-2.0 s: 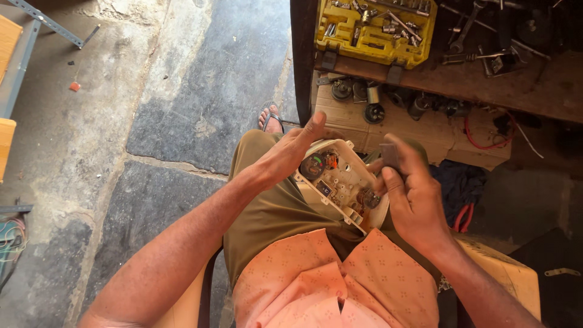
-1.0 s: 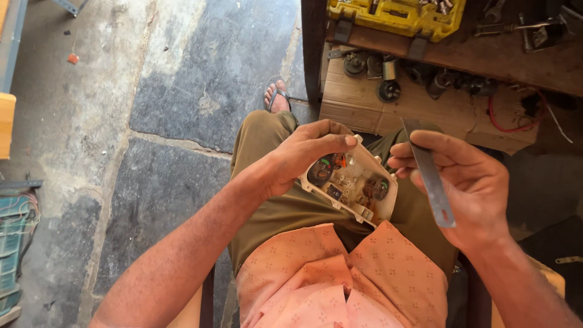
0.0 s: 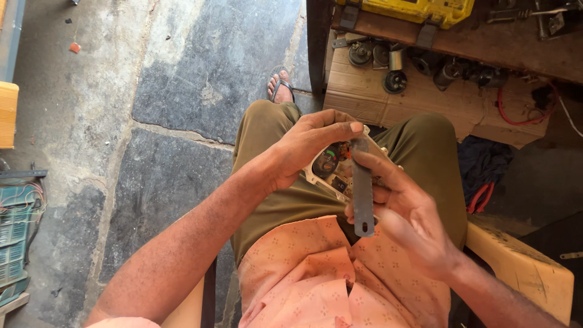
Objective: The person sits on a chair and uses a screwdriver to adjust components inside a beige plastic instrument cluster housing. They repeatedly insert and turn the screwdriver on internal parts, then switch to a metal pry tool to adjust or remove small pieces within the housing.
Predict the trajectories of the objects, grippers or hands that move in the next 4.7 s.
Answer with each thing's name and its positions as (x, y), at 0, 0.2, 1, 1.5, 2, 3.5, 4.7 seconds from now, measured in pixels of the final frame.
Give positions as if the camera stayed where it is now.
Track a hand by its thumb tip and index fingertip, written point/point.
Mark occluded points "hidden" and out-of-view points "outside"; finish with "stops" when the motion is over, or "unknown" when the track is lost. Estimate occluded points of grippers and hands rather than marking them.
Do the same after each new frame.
beige plastic instrument cluster housing: (346, 170) (346, 168) (357, 167) (357, 169) stops
flat metal hacksaw blade: (363, 187) (370, 177) (359, 188) (358, 188) (368, 200) (371, 210) (369, 208)
right hand: (377, 216)/(361, 159) (373, 189)/(368, 155) (356, 195)/(352, 171) (357, 198)/(352, 174) (356, 200)/(352, 178) (354, 202)/(350, 184) (351, 203)/(353, 187)

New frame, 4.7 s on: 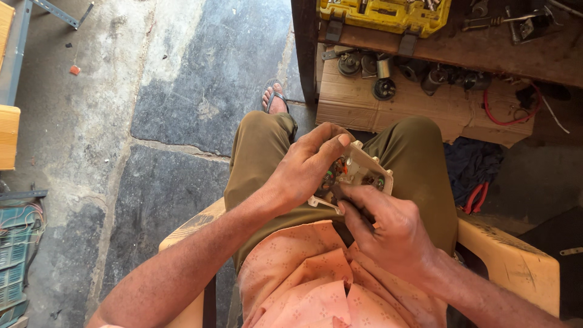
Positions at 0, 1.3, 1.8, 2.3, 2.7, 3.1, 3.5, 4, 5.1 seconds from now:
flat metal hacksaw blade: (362, 210) (410, 185) (374, 187) (344, 189) (343, 189) (364, 208) (368, 213) hidden (413, 186)
right hand: (344, 206)/(345, 191) (349, 202)/(346, 193) (355, 200)/(353, 186) (348, 201)/(347, 192) (348, 200)/(347, 192) (346, 204)/(348, 196) (346, 205)/(348, 198) (354, 211)/(347, 197) (351, 199)/(345, 190)

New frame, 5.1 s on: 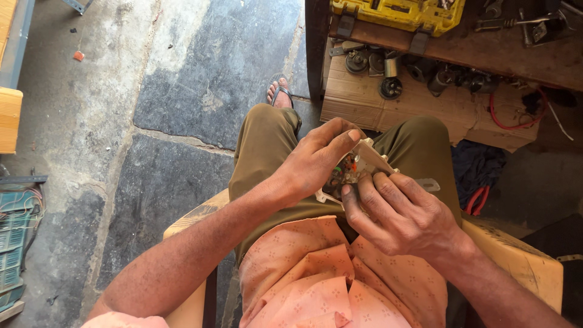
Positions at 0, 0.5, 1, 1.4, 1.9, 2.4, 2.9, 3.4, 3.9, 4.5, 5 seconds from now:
flat metal hacksaw blade: (421, 185) (374, 229) (367, 233) (369, 243) (371, 241) (367, 207) (366, 206) (364, 205) (366, 213) hidden hidden
right hand: (358, 195)/(352, 186) (360, 194)/(359, 190) (355, 194)/(354, 194) (355, 198)/(357, 198) (353, 199)/(355, 199) (351, 203)/(356, 200) (355, 202)/(358, 200) (350, 202)/(356, 198) (350, 203)/(356, 201) (356, 199)/(356, 195) (378, 184)/(381, 177)

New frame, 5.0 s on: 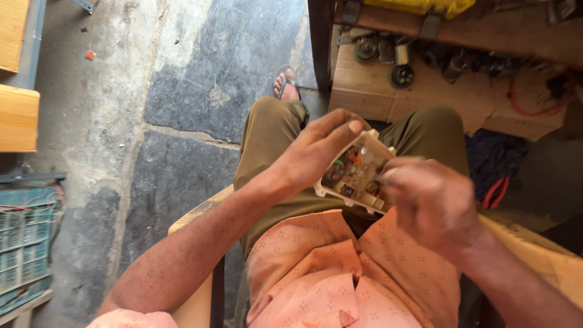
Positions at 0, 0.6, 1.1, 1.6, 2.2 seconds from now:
flat metal hacksaw blade: hidden (375, 173) (360, 193) (374, 224) (375, 226)
left hand: (359, 125)/(367, 133) (336, 110)/(358, 129) (346, 111)/(373, 134) (354, 113)/(381, 135) (355, 112)/(381, 136)
right hand: (387, 177)/(390, 169) (372, 181)/(372, 144) (360, 198)/(356, 182) (361, 195)/(359, 190) (363, 196)/(358, 190)

